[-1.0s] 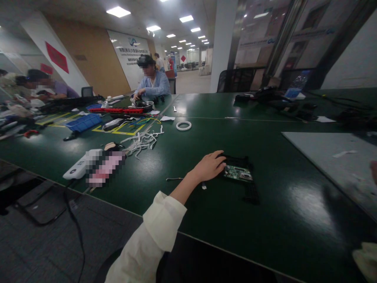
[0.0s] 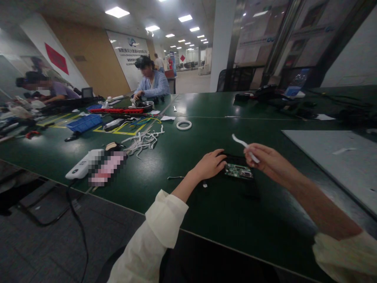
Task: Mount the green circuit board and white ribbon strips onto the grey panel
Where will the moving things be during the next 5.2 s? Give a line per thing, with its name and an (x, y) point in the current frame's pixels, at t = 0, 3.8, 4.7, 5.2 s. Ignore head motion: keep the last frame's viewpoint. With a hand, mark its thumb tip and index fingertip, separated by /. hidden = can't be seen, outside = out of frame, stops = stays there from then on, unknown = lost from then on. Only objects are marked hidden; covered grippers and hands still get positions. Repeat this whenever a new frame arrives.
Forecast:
white ribbon strip: (245, 146) (208, 172) stops
white ribbon strip: (344, 150) hidden (207, 156) (198, 167)

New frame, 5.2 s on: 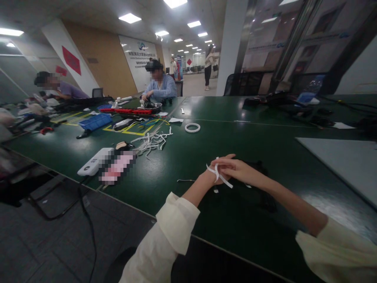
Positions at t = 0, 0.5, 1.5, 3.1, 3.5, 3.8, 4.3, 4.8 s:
green circuit board in black frame: hidden hidden hidden (251, 177) (251, 175) (244, 159) (239, 152) (245, 170)
grey panel: (349, 163) (349, 163) (349, 163) (367, 166) (373, 167) (349, 173) (292, 187) (274, 183)
white ribbon strip: (220, 177) (220, 176) (219, 176) (218, 175) (216, 172) (209, 164) (206, 161) (215, 172)
white ribbon strip: (217, 172) (222, 168) (221, 170) (218, 167) (216, 165) (209, 158) (205, 154) (213, 165)
white ribbon strip: (249, 186) (237, 176) (217, 162) (224, 168) (221, 165) (213, 156) (209, 153) (219, 165)
left hand: (234, 172)/(240, 163) (232, 173)/(233, 172) (232, 173)/(238, 162) (247, 191)/(245, 160) (245, 186)/(242, 157) (240, 171)/(234, 143) (235, 164)/(229, 138) (243, 181)/(237, 151)
right hand: (221, 170)/(211, 164) (220, 167)/(214, 166) (214, 163)/(202, 150) (311, 167)/(317, 159) (312, 165)/(316, 158) (288, 172)/(282, 160) (256, 242)/(229, 210) (251, 246)/(228, 224)

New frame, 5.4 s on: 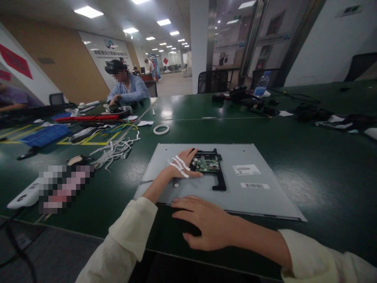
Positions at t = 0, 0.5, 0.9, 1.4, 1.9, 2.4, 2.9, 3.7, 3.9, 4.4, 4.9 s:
white ribbon strip: (178, 169) (174, 170) (174, 172) (173, 174) (175, 175) (170, 173) (173, 178) (208, 154) (210, 153) (209, 155) (211, 158)
white ribbon strip: (178, 164) (174, 164) (173, 165) (173, 167) (172, 166) (170, 167) (170, 168) (164, 163) (167, 163) (186, 162) (187, 162)
white ribbon strip: (183, 163) (178, 163) (178, 165) (177, 166) (179, 166) (178, 168) (178, 166) (169, 159) (173, 160) (192, 160) (193, 161)
left hand: (201, 176)/(199, 149) (197, 177)/(194, 149) (198, 178)/(194, 150) (196, 180)/(193, 151) (199, 166)/(202, 149) (191, 156)/(195, 154) (189, 156)/(192, 154) (177, 149)/(180, 141) (181, 150)/(185, 142) (205, 159)/(207, 153) (206, 162)/(207, 155)
right hand: (185, 240)/(172, 219) (185, 244)/(172, 222) (185, 244)/(172, 222) (186, 259)/(170, 228) (187, 264)/(168, 233) (191, 198)/(185, 196) (189, 199)/(181, 198) (218, 159)/(212, 155) (219, 160)/(216, 157) (218, 164)/(214, 161) (220, 162)/(216, 162)

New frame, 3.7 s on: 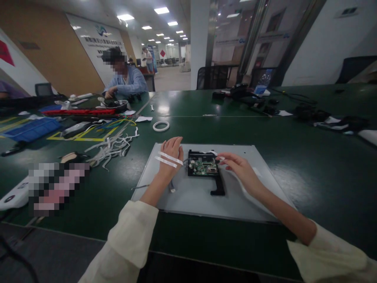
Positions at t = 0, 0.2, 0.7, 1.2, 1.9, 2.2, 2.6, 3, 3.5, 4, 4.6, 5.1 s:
green circuit board in black frame: (203, 167) (203, 167) (208, 167) (210, 168) (211, 168) (211, 168) (211, 169) (211, 168) (211, 168) (204, 166) stops
white ribbon strip: (167, 162) (170, 162) (189, 161) (190, 161) (189, 162) (190, 162) (190, 162) (189, 162) (188, 162) (187, 167) (187, 166) (176, 164)
white ribbon strip: (171, 158) (176, 159) (194, 160) (196, 161) (196, 162) (197, 162) (196, 162) (196, 162) (195, 162) (195, 167) (197, 169) (211, 161)
left hand: (180, 148)/(183, 139) (185, 149)/(189, 140) (208, 159)/(210, 152) (209, 161)/(209, 154) (209, 161)/(210, 154) (208, 161)/(210, 154) (208, 161)/(209, 153) (208, 161)/(208, 154) (208, 160)/(207, 152) (205, 156)/(207, 151) (201, 153)/(204, 147) (197, 146)/(200, 157)
right hand: (223, 159)/(217, 155) (224, 160)/(220, 156) (221, 164)/(217, 161) (224, 162)/(219, 162) (222, 165)/(219, 167) (221, 164)/(220, 167) (222, 164)/(219, 167) (224, 164)/(221, 167) (226, 164)/(223, 168) (212, 175)/(212, 181) (212, 176)/(213, 182) (227, 165)/(229, 174)

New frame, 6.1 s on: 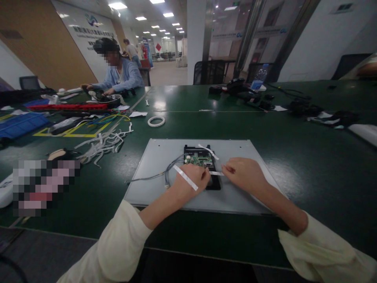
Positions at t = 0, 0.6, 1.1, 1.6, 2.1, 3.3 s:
white ribbon strip: (186, 178) (188, 178) (187, 175) (186, 173) (199, 172) (172, 161)
white ribbon strip: (216, 173) (214, 178) (215, 181) stops
left hand: (208, 169)/(202, 179) (207, 177)/(200, 182) (202, 177)/(196, 180) (201, 179)/(197, 183) (200, 180)/(195, 182) (164, 175)/(173, 171)
right hand: (225, 167)/(233, 176) (223, 171)/(227, 176) (228, 167)/(228, 168) (203, 189)/(193, 184) (212, 180)/(206, 178) (179, 171)/(173, 167)

